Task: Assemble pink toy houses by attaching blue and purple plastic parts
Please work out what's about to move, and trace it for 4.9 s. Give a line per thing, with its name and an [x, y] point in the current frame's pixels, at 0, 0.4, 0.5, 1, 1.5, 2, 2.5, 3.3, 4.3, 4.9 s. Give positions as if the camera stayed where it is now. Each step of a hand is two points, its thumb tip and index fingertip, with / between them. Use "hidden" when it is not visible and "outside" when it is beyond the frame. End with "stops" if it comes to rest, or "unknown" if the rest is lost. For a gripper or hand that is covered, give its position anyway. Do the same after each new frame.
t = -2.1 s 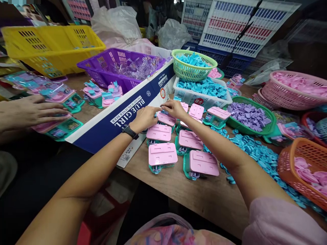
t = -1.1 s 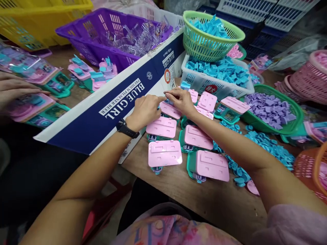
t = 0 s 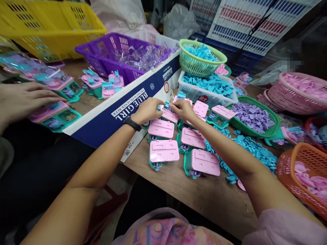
blue plastic part: hidden [152, 120] [153, 119] [156, 114] [162, 119] stops
blue plastic part: hidden hidden hidden hidden hidden hidden hidden [153, 136] [158, 143] [155, 143]
blue plastic part: hidden hidden hidden hidden hidden hidden hidden [151, 151] hidden [133, 152]
left hand: [162, 111]/[165, 104] [146, 90]/[148, 104] [146, 91]/[148, 104] [159, 115]/[155, 115] [156, 122]/[159, 116] [150, 128]/[156, 120] [149, 129]/[157, 122] [150, 127]/[157, 134] [146, 153]/[159, 145] [132, 136]/[141, 131]
right hand: [169, 104]/[173, 112] [157, 117]/[157, 120] [153, 121]/[154, 123] [158, 121]/[158, 121] [160, 116]/[166, 118] [160, 118]/[167, 124] [159, 119]/[160, 121] [157, 136]/[155, 133] [161, 142]/[162, 147] [157, 141]/[154, 140]

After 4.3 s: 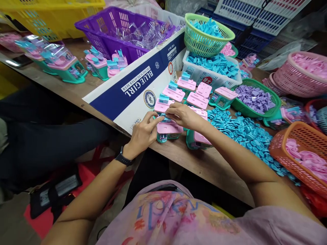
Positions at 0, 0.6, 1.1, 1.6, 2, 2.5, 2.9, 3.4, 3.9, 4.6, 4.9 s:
blue plastic part: hidden [143, 120] [179, 105] [219, 77] [212, 81] [213, 86] [204, 80] stops
left hand: [153, 125]/[165, 118] [142, 105]/[149, 103] [180, 88]/[183, 94] [197, 87]/[196, 86] [206, 95]/[199, 88] [195, 85]/[200, 83] [196, 83]/[202, 74] [193, 82]/[200, 83] [192, 84]/[198, 85] [204, 66]/[205, 68] [208, 64]/[208, 66]
right hand: [166, 115]/[167, 120] [163, 114]/[159, 114] [180, 111]/[179, 102] [216, 80]/[220, 77] [211, 84]/[212, 79] [213, 87]/[213, 85] [203, 82]/[202, 78] [202, 82]/[199, 78] [201, 83]/[198, 79] [210, 67]/[207, 68] [225, 61]/[226, 66]

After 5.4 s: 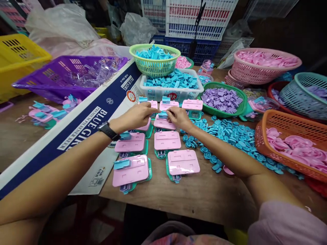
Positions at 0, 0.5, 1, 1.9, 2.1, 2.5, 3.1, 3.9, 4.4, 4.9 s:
blue plastic part: hidden hidden [159, 132] [166, 132] [164, 133] [163, 131] [164, 134] stops
blue plastic part: hidden hidden hidden hidden hidden hidden [215, 119] [178, 144] [181, 155] [184, 154]
left hand: [150, 114]/[160, 112] [150, 121]/[160, 118] [157, 132]/[155, 131] [154, 142]/[166, 137] [152, 145]/[167, 139] [151, 142]/[162, 138] [168, 128]/[174, 129] [180, 154]/[173, 144] [165, 173]/[180, 157] [167, 172]/[183, 156]
right hand: [167, 112]/[167, 117] [167, 114]/[166, 117] [161, 130]/[163, 133] [169, 129]/[170, 131] [168, 131]/[170, 133] [209, 116]/[206, 118] [210, 123]/[211, 116] [180, 151]/[178, 145] [184, 160]/[176, 156] [187, 157]/[190, 160]

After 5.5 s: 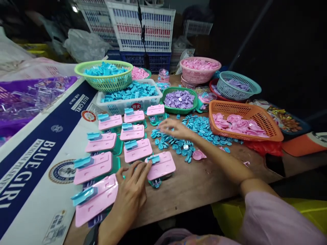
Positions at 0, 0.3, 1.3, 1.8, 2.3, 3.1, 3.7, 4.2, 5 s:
handful of purple plastic parts: hidden hidden [154, 90] [121, 111] [117, 109] [111, 107] hidden hidden [117, 116]
purple plastic part: hidden hidden hidden hidden hidden [109, 108] [115, 114] [115, 114] hidden
left hand: [136, 179]/[151, 162] [133, 173]/[148, 162] [132, 106]/[134, 102] [117, 105]/[114, 106] [105, 101]/[102, 97] [100, 108]/[106, 106] [103, 125]/[114, 120] [106, 125]/[115, 122] [111, 116]/[109, 118]
right hand: [161, 126]/[158, 127] [170, 105]/[177, 94] [148, 96]/[151, 93] [116, 106]/[118, 106] unknown

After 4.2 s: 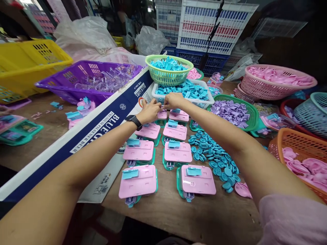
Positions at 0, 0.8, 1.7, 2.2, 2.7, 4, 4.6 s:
handful of purple plastic parts: hidden [169, 111] hidden hidden hidden [165, 143] hidden
left hand: [155, 115]/[162, 115] [167, 111]/[165, 111] [142, 132]/[155, 129] [143, 135]/[154, 132] [167, 141]/[164, 133] [163, 159]/[160, 146] [137, 175]/[144, 168]
right hand: [164, 107]/[165, 106] [159, 102]/[156, 104] [157, 122]/[157, 123] [152, 121]/[156, 124] [155, 114]/[152, 119] [155, 123]/[150, 126] [151, 165]/[146, 158]

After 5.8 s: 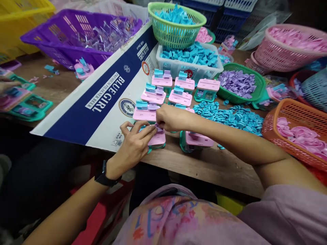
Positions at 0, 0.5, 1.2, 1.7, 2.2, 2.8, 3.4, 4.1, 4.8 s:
handful of purple plastic parts: hidden hidden hidden hidden hidden [237, 76] [212, 74] [193, 77] [189, 78]
left hand: [144, 141]/[160, 132] [144, 143]/[159, 133] [163, 118]/[173, 119] [188, 83]/[190, 90] [194, 84]/[195, 90] [202, 74]/[206, 73] [204, 65]/[204, 65] [180, 81]/[189, 81] [179, 84]/[186, 86]

